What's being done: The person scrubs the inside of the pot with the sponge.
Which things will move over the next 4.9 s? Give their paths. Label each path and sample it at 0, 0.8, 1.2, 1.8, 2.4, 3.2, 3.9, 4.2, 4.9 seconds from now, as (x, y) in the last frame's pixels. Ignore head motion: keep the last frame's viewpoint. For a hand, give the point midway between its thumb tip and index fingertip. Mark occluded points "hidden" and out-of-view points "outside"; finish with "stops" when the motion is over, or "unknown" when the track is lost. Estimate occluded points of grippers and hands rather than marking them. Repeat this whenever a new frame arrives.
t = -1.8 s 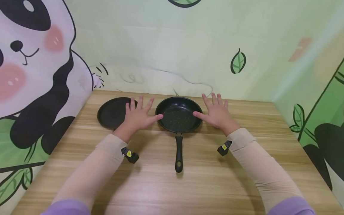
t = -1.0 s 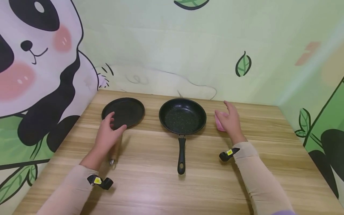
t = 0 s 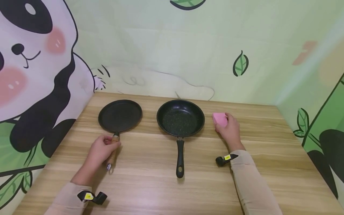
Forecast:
pink sponge: (220, 120) (211, 105) (180, 96) (136, 110) (116, 127) (129, 124) (136, 112) (136, 108) (134, 106)
left hand: (119, 139) (116, 139) (114, 139) (114, 139) (114, 139) (113, 140) (110, 142) stops
right hand: (216, 117) (206, 104) (179, 97) (138, 111) (118, 129) (131, 127) (138, 117) (138, 113) (135, 108)

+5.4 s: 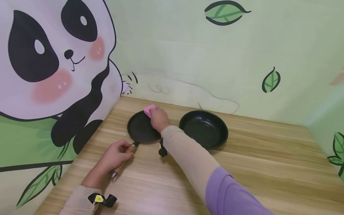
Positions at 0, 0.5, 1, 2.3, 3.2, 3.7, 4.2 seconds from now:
pink sponge: (150, 111) (142, 112) (134, 117) (130, 130) (134, 134) (142, 129) (142, 132)
right hand: (151, 112) (144, 114) (137, 119) (136, 131) (139, 136) (145, 130) (145, 132)

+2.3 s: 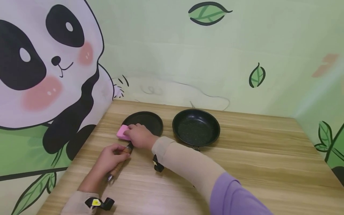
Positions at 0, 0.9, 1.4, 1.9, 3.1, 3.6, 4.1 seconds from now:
pink sponge: (124, 133) (128, 136) (135, 130) (136, 133) (130, 131) (129, 128) (129, 125)
right hand: (129, 133) (133, 137) (139, 131) (139, 133) (133, 131) (132, 129) (132, 127)

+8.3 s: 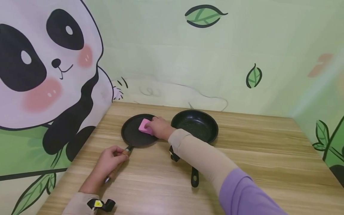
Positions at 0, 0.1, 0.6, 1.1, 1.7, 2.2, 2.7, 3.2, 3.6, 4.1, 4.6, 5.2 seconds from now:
pink sponge: (146, 126) (146, 127) (143, 130) (140, 132) (134, 135) (131, 135) (129, 133) (132, 127) (135, 124) (138, 121) (141, 121) (143, 123)
right hand: (148, 128) (147, 129) (146, 132) (142, 134) (137, 136) (133, 136) (134, 133) (135, 127) (138, 124) (142, 122) (143, 121) (146, 122)

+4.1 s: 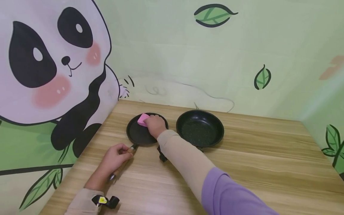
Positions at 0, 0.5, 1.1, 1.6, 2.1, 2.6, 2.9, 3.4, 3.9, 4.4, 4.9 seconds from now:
pink sponge: (144, 120) (146, 120) (148, 122) (148, 126) (146, 131) (145, 129) (147, 124) (150, 120) (148, 122) (140, 129) (136, 133)
right hand: (147, 121) (148, 120) (151, 121) (151, 126) (150, 131) (148, 129) (150, 125) (152, 122) (150, 123) (143, 130) (139, 134)

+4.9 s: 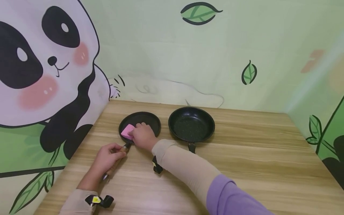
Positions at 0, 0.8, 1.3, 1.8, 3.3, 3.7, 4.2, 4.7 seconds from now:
pink sponge: (128, 132) (135, 124) (140, 116) (152, 111) (175, 107) (181, 114) (188, 127) (189, 135)
flat black pan with wooden handle: (139, 128) (139, 128) (138, 125) (138, 121) stops
left hand: (127, 148) (127, 147) (130, 145) (133, 139) (171, 136) (181, 143) (192, 152) (193, 153)
right hand: (132, 133) (138, 124) (143, 118) (154, 113) (176, 110) (181, 117) (189, 129) (189, 136)

